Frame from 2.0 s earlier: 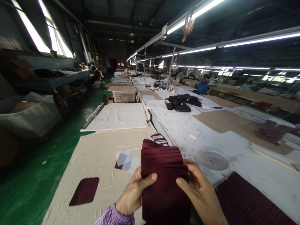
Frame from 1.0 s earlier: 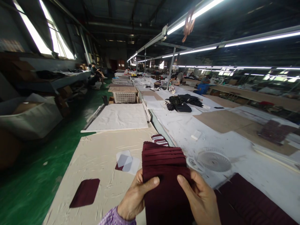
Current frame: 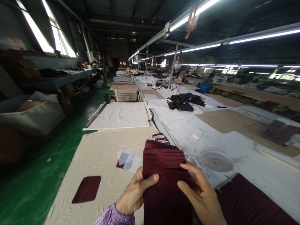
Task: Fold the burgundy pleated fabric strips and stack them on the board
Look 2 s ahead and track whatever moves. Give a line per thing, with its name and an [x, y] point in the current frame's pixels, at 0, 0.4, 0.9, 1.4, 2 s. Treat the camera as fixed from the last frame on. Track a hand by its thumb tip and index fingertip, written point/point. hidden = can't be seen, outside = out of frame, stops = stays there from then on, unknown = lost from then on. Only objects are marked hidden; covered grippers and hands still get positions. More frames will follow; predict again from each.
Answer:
left hand: [161, 175]/[161, 166] [161, 174]/[161, 167] [150, 159]/[158, 156] [149, 160]/[158, 157] [161, 178]/[162, 171]
right hand: [180, 178]/[180, 166] [177, 178]/[174, 167] [176, 175]/[173, 169] [177, 176]/[173, 171] [180, 177]/[183, 159]

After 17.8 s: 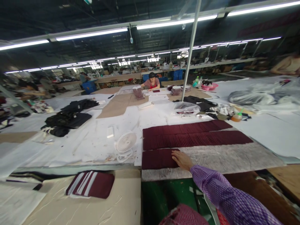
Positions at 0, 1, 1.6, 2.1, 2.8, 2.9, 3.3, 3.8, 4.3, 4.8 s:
stack of burgundy fabric pieces: [102, 186] [121, 201] [122, 218] outside outside outside outside outside outside outside

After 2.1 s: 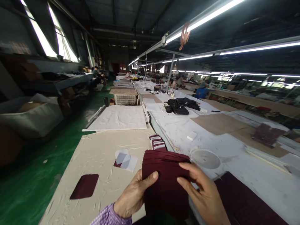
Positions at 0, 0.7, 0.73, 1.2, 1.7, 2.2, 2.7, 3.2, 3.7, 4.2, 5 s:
stack of burgundy fabric pieces: [166, 183] [162, 182] [162, 183] [157, 179] [156, 178] [155, 173] [161, 177] [161, 180] [159, 180] [157, 177] [158, 177]
left hand: [159, 173]/[162, 166] [151, 172]/[154, 161] [151, 171]/[154, 161] [147, 164]/[151, 161] [146, 161]/[149, 162] [145, 158]/[149, 154] [142, 156]/[148, 154] [142, 154]/[148, 152] [138, 154]/[143, 153] [137, 152]/[143, 151] [141, 171]/[144, 157]
right hand: [180, 177]/[179, 164] [169, 174]/[171, 162] [169, 174]/[171, 162] [165, 171]/[164, 163] [161, 177]/[159, 173] [160, 174]/[154, 169] [163, 164]/[161, 163] [163, 169]/[167, 177] [163, 171]/[165, 179] [162, 169]/[157, 163] [162, 164]/[159, 161]

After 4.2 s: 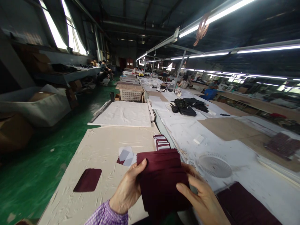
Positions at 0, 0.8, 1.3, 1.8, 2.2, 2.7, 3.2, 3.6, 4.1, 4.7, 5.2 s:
stack of burgundy fabric pieces: [163, 182] [164, 182] [164, 184] [165, 182] [166, 182] [163, 182] [156, 178] [153, 174] [165, 183] [162, 186] [160, 186]
left hand: [149, 159]/[155, 158] [155, 184]/[157, 166] [158, 175]/[161, 167] [159, 176]/[162, 166] [161, 178]/[163, 167] [159, 176]/[165, 171] [152, 171]/[157, 169] [148, 166]/[151, 161] [152, 169]/[157, 161] [139, 156]/[153, 153] [154, 176]/[157, 169]
right hand: [178, 182]/[171, 173] [177, 176]/[172, 171] [179, 176]/[181, 161] [176, 171]/[174, 172] [178, 169]/[176, 173] [172, 175]/[173, 165] [171, 178]/[169, 173] [168, 184]/[161, 171] [175, 177]/[170, 168] [173, 177]/[167, 170] [172, 177]/[172, 167]

